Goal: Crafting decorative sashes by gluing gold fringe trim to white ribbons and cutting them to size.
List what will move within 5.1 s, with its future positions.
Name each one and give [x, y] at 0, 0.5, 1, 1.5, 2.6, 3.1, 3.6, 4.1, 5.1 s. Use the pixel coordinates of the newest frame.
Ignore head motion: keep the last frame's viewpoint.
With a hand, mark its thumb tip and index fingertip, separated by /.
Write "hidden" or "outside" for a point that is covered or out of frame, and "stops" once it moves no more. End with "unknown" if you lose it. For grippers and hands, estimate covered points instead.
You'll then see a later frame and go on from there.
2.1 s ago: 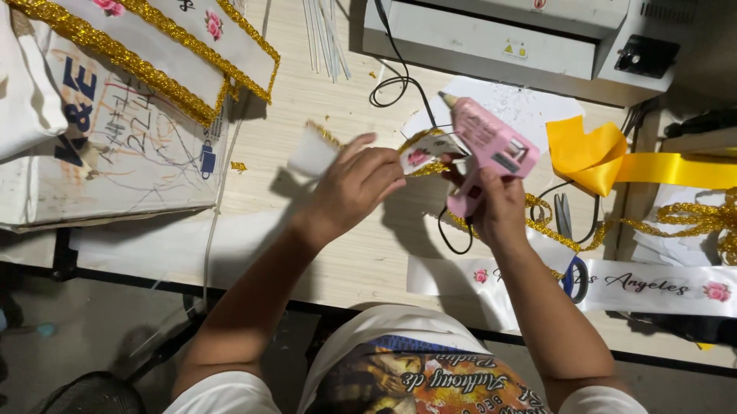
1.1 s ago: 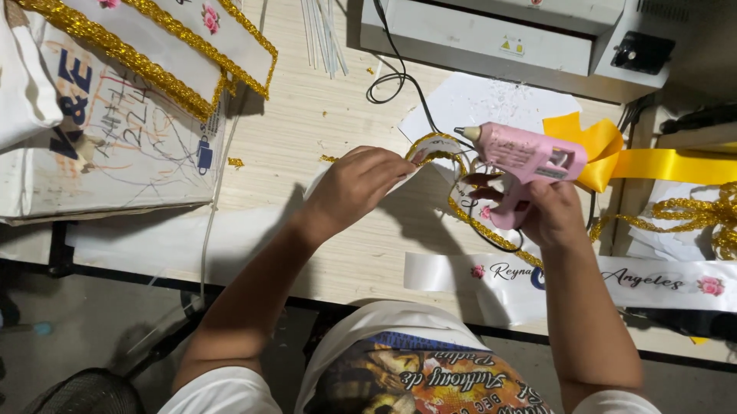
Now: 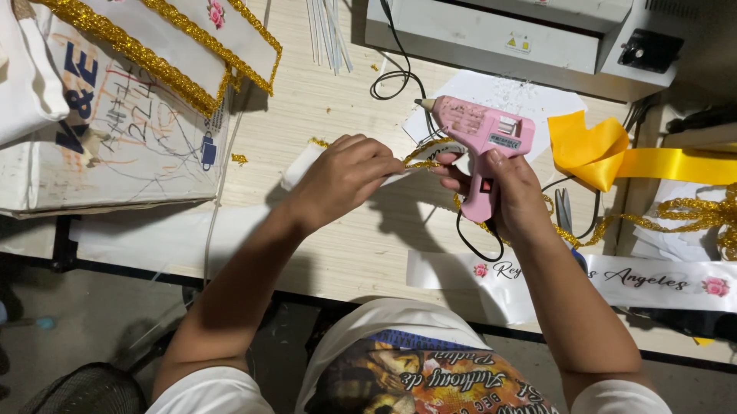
pink hot glue gun: [484, 132] [488, 127] [497, 174] [489, 169] [483, 175] [464, 195] [567, 127] [533, 123] [522, 122]
gold-edged white 'Corazon de Maria' sash: [431, 153] [432, 151] [435, 150] [432, 149] [429, 150] [429, 152] [450, 176] [443, 180] [407, 207]
left hand: [387, 178]/[400, 169] [389, 174]/[403, 165] [390, 178]/[401, 168] [393, 182]/[404, 173] [393, 181]/[403, 174] [394, 171]/[389, 159] [383, 162]/[375, 148] [370, 170]/[363, 155] [381, 210]/[375, 201]
right hand: [491, 149]/[462, 131] [501, 140]/[471, 120] [517, 199]/[507, 188] [504, 195]/[496, 187] [493, 203]/[488, 192] [479, 223]/[482, 182] [556, 142]/[564, 125] [532, 146]/[546, 125] [431, 212]/[439, 202]

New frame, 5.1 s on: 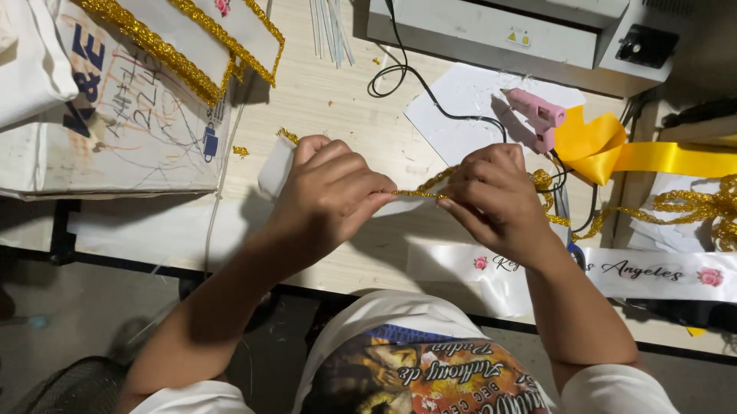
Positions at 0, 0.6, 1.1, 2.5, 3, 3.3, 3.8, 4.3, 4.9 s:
gold-edged white 'Corazon de Maria' sash: [417, 198] [414, 207] [412, 212] [415, 215] [412, 219] [412, 220] [411, 223] stops
left hand: [392, 200]/[386, 191] [391, 199]/[383, 196] [392, 205]/[400, 170] [405, 212]/[404, 135] [403, 207]/[406, 124] [402, 206]/[406, 123] [398, 198]/[397, 120] [402, 196]/[399, 128] [409, 201]/[410, 135]
right hand: [440, 203]/[448, 193] [438, 215]/[452, 214] [444, 207]/[454, 205] [438, 210]/[448, 205] [435, 217]/[442, 213] [441, 213]/[448, 208] [431, 207]/[431, 193] stops

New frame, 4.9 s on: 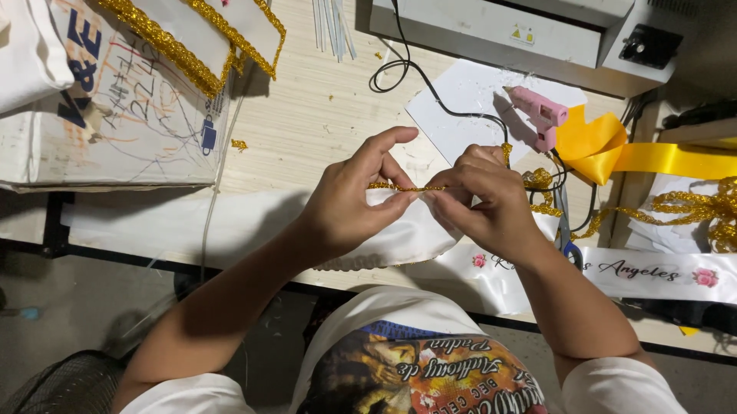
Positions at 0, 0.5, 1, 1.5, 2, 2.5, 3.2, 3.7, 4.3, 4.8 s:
left hand: [411, 199]/[414, 131] [409, 199]/[413, 127] [409, 201]/[413, 124] [409, 201]/[410, 124] [408, 202]/[412, 124] [407, 202]/[404, 124] [411, 208]/[415, 129] [407, 204]/[413, 129] [410, 201]/[416, 126] [418, 195]/[430, 121]

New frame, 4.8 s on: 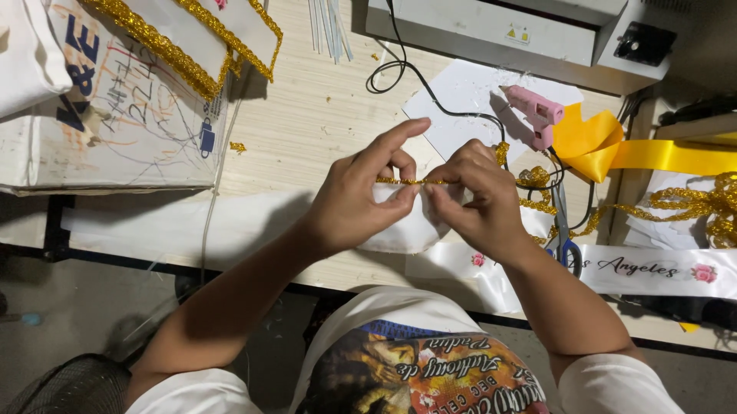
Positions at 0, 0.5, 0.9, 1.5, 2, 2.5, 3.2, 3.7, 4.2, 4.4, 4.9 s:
gold-edged white 'Corazon de Maria' sash: [415, 221] [419, 205] [426, 194] [423, 197] [423, 199] [422, 195] [411, 175] [397, 139] [411, 136] [411, 150] [434, 181]
left hand: [413, 193]/[423, 120] [417, 178]/[428, 107] [425, 167]/[439, 94] [421, 170]/[430, 96] [424, 173]/[424, 91] [418, 169]/[430, 96] [383, 140]/[385, 73] [324, 118]/[318, 30] [260, 105]/[274, 71] [246, 130]/[267, 113] [252, 161]/[251, 149]
right hand: [429, 192]/[432, 184] [429, 179]/[434, 174] [439, 167]/[444, 160] [434, 169]/[440, 164] [432, 172]/[435, 165] [431, 168]/[433, 163] [450, 159]/[441, 147] [447, 155]/[445, 118] [524, 169]/[524, 149] [542, 194]/[541, 179] [523, 228]/[527, 216]

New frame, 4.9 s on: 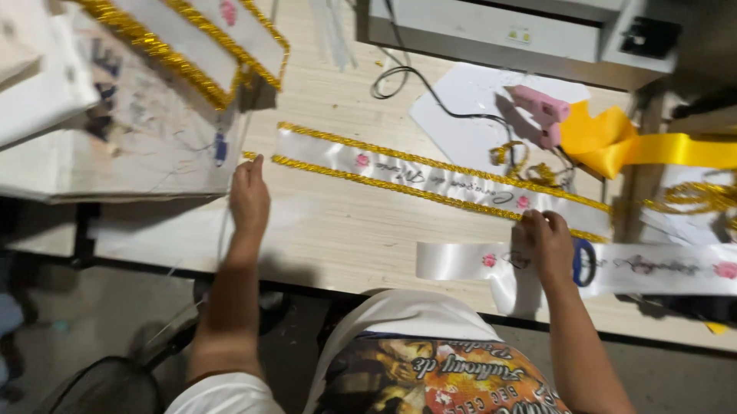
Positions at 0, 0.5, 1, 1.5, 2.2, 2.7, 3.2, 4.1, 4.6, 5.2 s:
gold-edged white 'Corazon de Maria' sash: [438, 181] [430, 180] [415, 183] [420, 185] [417, 185] [401, 184] [396, 182] [402, 171] [410, 166] [417, 165]
loose strand of gold trim: [524, 167] [524, 167] [524, 167] [524, 167] [524, 167] [524, 167] [524, 167] [524, 167] [529, 177] [510, 193]
left hand: [261, 170]/[259, 158] [272, 159]/[259, 162] [258, 153]/[248, 150] [264, 158]/[248, 147] [265, 161]/[238, 149] [263, 161]/[239, 152] [258, 157]/[238, 152] [456, 188]/[448, 189] [477, 180]/[463, 190] [497, 188]/[487, 196]
right hand: [530, 224]/[533, 212] [459, 194]/[460, 193] [491, 196]/[489, 197] [591, 227]/[608, 227] [521, 203]/[530, 203] [606, 233]/[614, 228] outside/[729, 255] [478, 193]/[488, 173] [572, 228]/[574, 215] [513, 210]/[529, 204]

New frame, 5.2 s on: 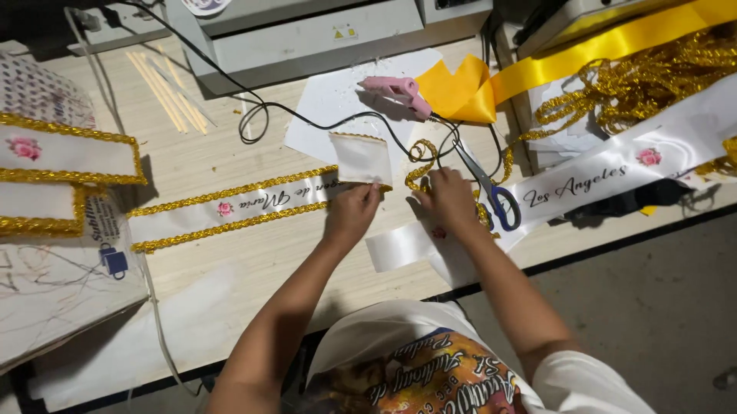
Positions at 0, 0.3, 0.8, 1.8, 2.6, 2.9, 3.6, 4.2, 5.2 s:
pink hot glue gun: [396, 92] [396, 92] [396, 92] [396, 92] [396, 92] [396, 92] [396, 92] [385, 98] [245, 137]
gold-edged white 'Corazon de Maria' sash: [297, 195] [300, 194] [328, 202] [328, 202] [328, 202] [328, 202] [328, 202] [328, 202] [304, 204]
loose strand of gold trim: [421, 170] [405, 241] [446, 231] [354, 195] [356, 203] [361, 213] [363, 214] [372, 213] [366, 200]
left hand: [378, 186]/[377, 195] [408, 187]/[409, 188] [430, 235]/[431, 235] [355, 218]/[346, 211] [262, 225]/[267, 224] [247, 232]/[252, 231] [252, 233]/[249, 229] [263, 227]/[259, 221] [255, 220]/[248, 214]
right hand: [416, 193]/[430, 180] [422, 261]/[422, 262] [451, 247]/[448, 245] [357, 214]/[349, 191] [423, 169]/[424, 169] [455, 188]/[454, 190] [442, 112]/[441, 102] [400, 110]/[400, 95] [261, 149]/[261, 147]

